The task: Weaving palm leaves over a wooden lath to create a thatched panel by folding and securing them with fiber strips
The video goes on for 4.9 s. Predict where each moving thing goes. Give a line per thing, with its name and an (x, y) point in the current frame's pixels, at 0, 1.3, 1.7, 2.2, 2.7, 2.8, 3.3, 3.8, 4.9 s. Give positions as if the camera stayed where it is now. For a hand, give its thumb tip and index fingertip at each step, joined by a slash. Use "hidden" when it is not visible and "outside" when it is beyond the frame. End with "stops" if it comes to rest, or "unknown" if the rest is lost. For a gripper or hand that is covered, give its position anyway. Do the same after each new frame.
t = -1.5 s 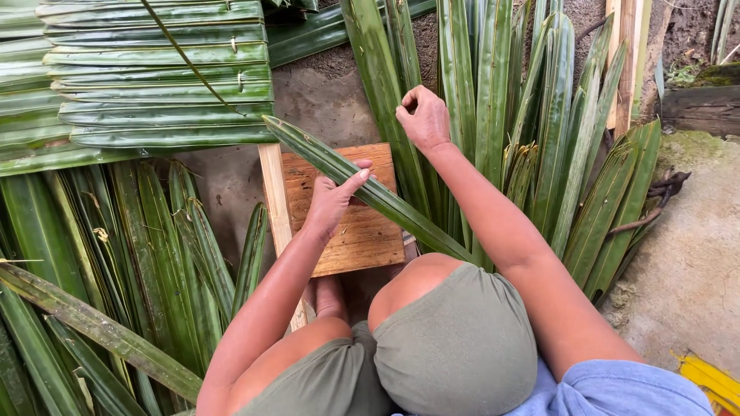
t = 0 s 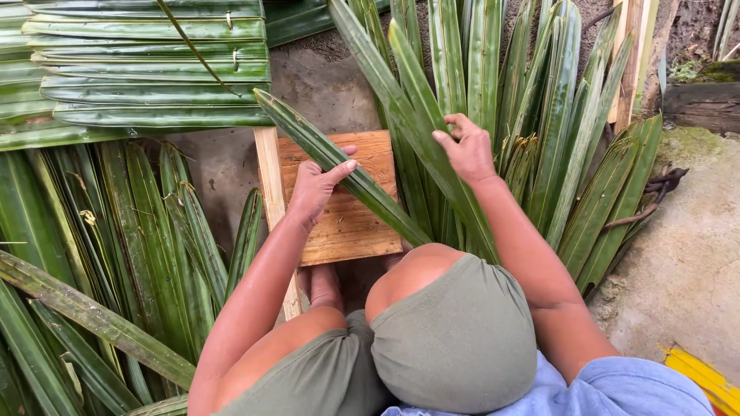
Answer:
dark green palm leaf: (343, 170) (380, 187) (372, 173) (358, 158) (360, 152) (366, 158) (365, 159) (363, 175) (377, 185)
pale green palm leaf: hidden (581, 176) (568, 148) (444, 127) (417, 130) (387, 138) (380, 144) (405, 163) (436, 169)
broad yellow-tipped palm leaf: (437, 136) (418, 124) stops
left hand: (356, 162)/(353, 150) (377, 171)/(379, 161) (378, 166)/(377, 152) (370, 155)/(370, 141) (378, 158)/(379, 143) (379, 161)/(378, 149) (382, 162)/(379, 157) (363, 162)/(364, 152) (371, 169)/(370, 158)
right hand: (434, 133)/(443, 122) (555, 195)/(580, 191) (556, 160)/(570, 147) (456, 164)/(458, 148) (443, 186)/(446, 172) (429, 196)/(432, 183) (421, 201)/(422, 191) (429, 192)/(430, 183) (525, 207)/(540, 201)

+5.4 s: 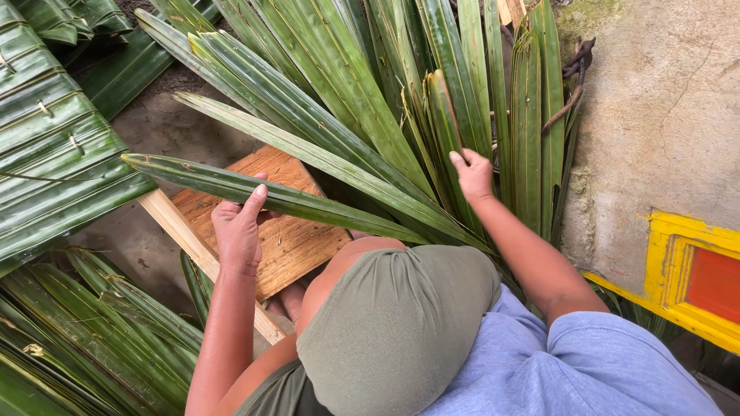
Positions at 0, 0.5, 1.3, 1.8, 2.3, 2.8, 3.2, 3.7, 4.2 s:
dark green palm leaf: (277, 199) (278, 199) (284, 196) (279, 197) (279, 196) (275, 198) (276, 196) (241, 187) (246, 187)
glossy ribbed palm leaf: (475, 64) (475, 64) (475, 64) (475, 64) (475, 64) (486, 100) (486, 95) (193, 197) (150, 239)
bunch of short palm leaves: (446, 139) (447, 144) (447, 144) (447, 144) (427, 160) stops
left hand: (265, 188)/(262, 177) (268, 188)/(266, 177) (274, 185)/(271, 175) (268, 186)/(266, 176) (268, 185)/(266, 176) (261, 189)/(266, 186) (265, 186)/(270, 183) (253, 184)/(247, 170) (259, 182)/(258, 179)
right hand: (449, 155)/(453, 146) (515, 137)/(532, 132) (515, 158)/(533, 152) (500, 123)/(519, 119) (434, 186)/(443, 158) (479, 91)/(496, 79) (470, 63)/(482, 45) (332, 174)/(336, 158) (310, 202)/(316, 187)

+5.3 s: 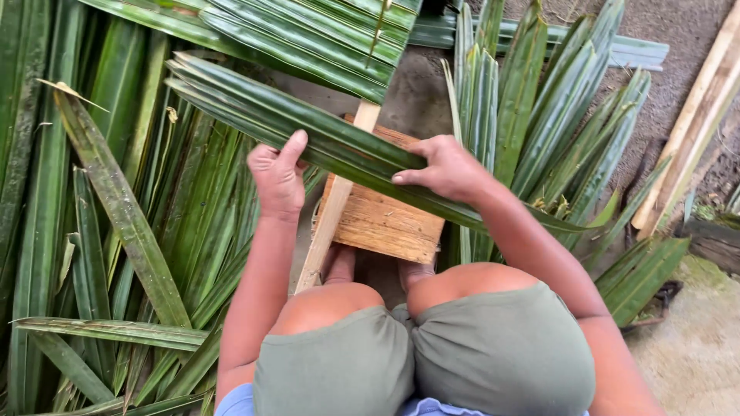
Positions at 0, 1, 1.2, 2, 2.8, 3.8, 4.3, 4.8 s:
dark green palm leaf: (347, 164) (350, 134) (349, 132) (352, 135) (349, 129) (301, 119) (299, 116) (299, 127)
glossy ribbed palm leaf: (353, 141) (350, 114) (350, 111) (358, 116) (355, 110) (303, 93) (306, 90) (304, 101)
left hand: (306, 134)/(300, 130) (299, 96)/(296, 102) (328, 99)/(321, 123) (359, 106)/(346, 100) (355, 103)/(343, 104) (257, 106)/(255, 97) (325, 109)/(333, 116) (352, 116)/(336, 116)
right hand: (396, 179)/(403, 171) (362, 141)/(367, 132) (362, 141)/(367, 131) (364, 140)/(369, 131) (369, 126)/(383, 122) (373, 126)/(375, 122) (375, 124)/(376, 120) (373, 128)/(373, 127)

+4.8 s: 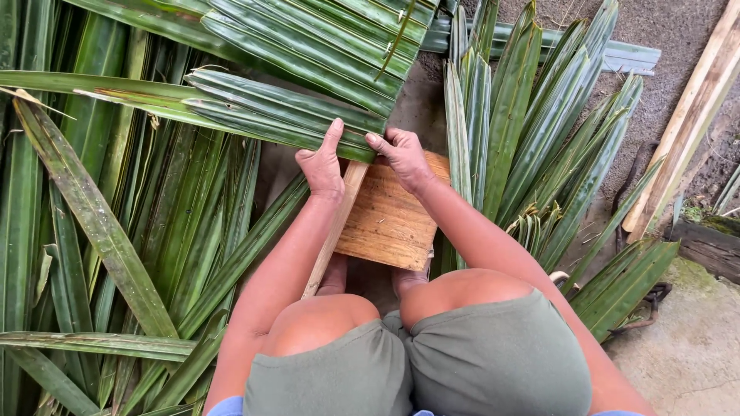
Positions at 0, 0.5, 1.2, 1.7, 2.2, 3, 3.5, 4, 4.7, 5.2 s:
dark green palm leaf: (289, 133) (286, 131) (285, 129) (287, 134) (286, 138) (281, 120) (285, 120) (282, 132) (281, 124) (285, 110)
glossy ribbed palm leaf: (295, 106) (289, 105) (291, 103) (288, 109) (288, 113) (286, 94) (292, 95) (284, 108) (290, 102) (290, 88)
left hand: (345, 122)/(328, 122) (344, 117)/(331, 119) (343, 123)/(332, 127) (339, 128)/(326, 126) (343, 127)/(327, 124) (332, 124)/(323, 131) (328, 122)/(319, 142) (325, 135)/(315, 137) (338, 113)/(322, 112) (338, 112)/(326, 113)
right hand: (367, 134)/(367, 133) (374, 113)/(379, 103) (391, 127)/(394, 126) (381, 143)/(371, 145) (381, 136)/(373, 139) (387, 117)/(385, 112) (378, 141)/(381, 135) (371, 161)/(372, 139) (375, 151)/(377, 129) (405, 121)/(400, 111)

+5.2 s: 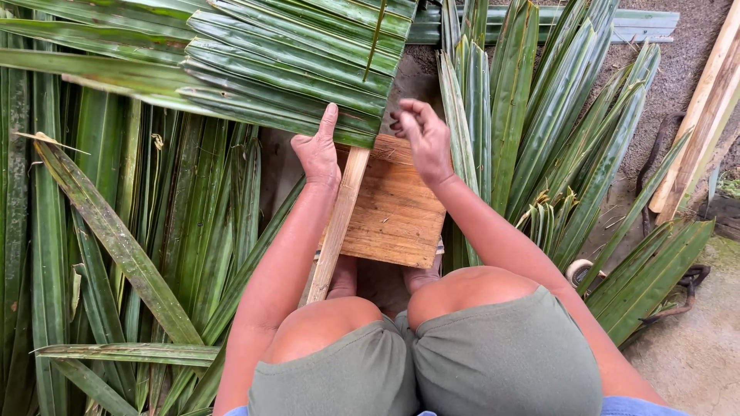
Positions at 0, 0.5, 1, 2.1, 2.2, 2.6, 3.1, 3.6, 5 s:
thatched leaf panel on wooden lath: (301, 49) (300, 55) (300, 57) (297, 60) (298, 56) (297, 50) (291, 57) (288, 75) (292, 64)
thin fiber strip: (376, 40) (376, 40) (376, 40) (376, 40) (376, 40) (376, 40) (377, 30) (362, 96) (356, 79)
left hand: (335, 115)/(324, 117) (345, 98)/(330, 103) (345, 101)/(327, 98) (350, 92)/(332, 96) (350, 95)/(341, 104) (350, 100)/(337, 107) (345, 99)/(326, 114) (341, 96)/(337, 107) (348, 94)/(335, 101)
right hand: (401, 117)/(395, 108) (359, 96)/(364, 98) (351, 99)/(362, 92) (357, 107)/(360, 105) (355, 102)/(361, 100) (408, 80)/(423, 60) outside (360, 94)/(357, 96) (392, 97)/(388, 92)

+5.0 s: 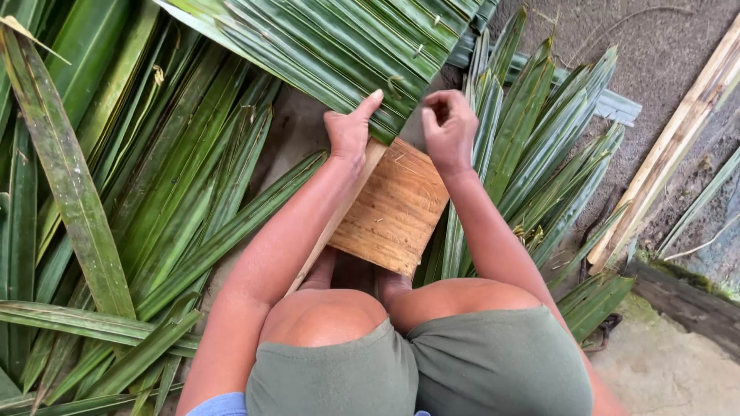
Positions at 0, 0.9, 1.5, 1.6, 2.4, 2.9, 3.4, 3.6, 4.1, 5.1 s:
dark green palm leaf: (312, 84) (309, 86) (310, 87) (309, 86) (311, 92) (307, 86) (304, 84) (305, 85) (307, 82) (330, 50)
glossy ribbed palm leaf: (321, 67) (320, 68) (321, 69) (320, 69) (322, 74) (317, 67) (314, 65) (315, 65) (317, 63) (344, 25)
thatched leaf panel on wooden lath: (353, 46) (345, 47) (345, 52) (344, 52) (345, 58) (346, 46) (346, 42) (345, 43) (344, 49) outside
thin fiber strip: (394, 81) hidden hidden hidden hidden hidden hidden (374, 128) (373, 130) (382, 96)
left hand: (384, 93)/(365, 96) (385, 94)/(362, 97) (390, 91)/(368, 94) (391, 93)/(368, 93) (388, 97)/(367, 91) (384, 94)/(368, 93) (373, 104)/(365, 106) (389, 91)/(368, 84) (379, 102)/(361, 96) (391, 125)/(384, 150)
right hand: (426, 109)/(425, 102) (388, 104)/(386, 94) (394, 105)/(391, 97) (393, 105)/(390, 97) (401, 108)/(396, 103) (379, 120)/(385, 106) (377, 100)/(367, 121) (339, 154)/(340, 179) (350, 147)/(365, 164) (437, 46)/(445, 18)

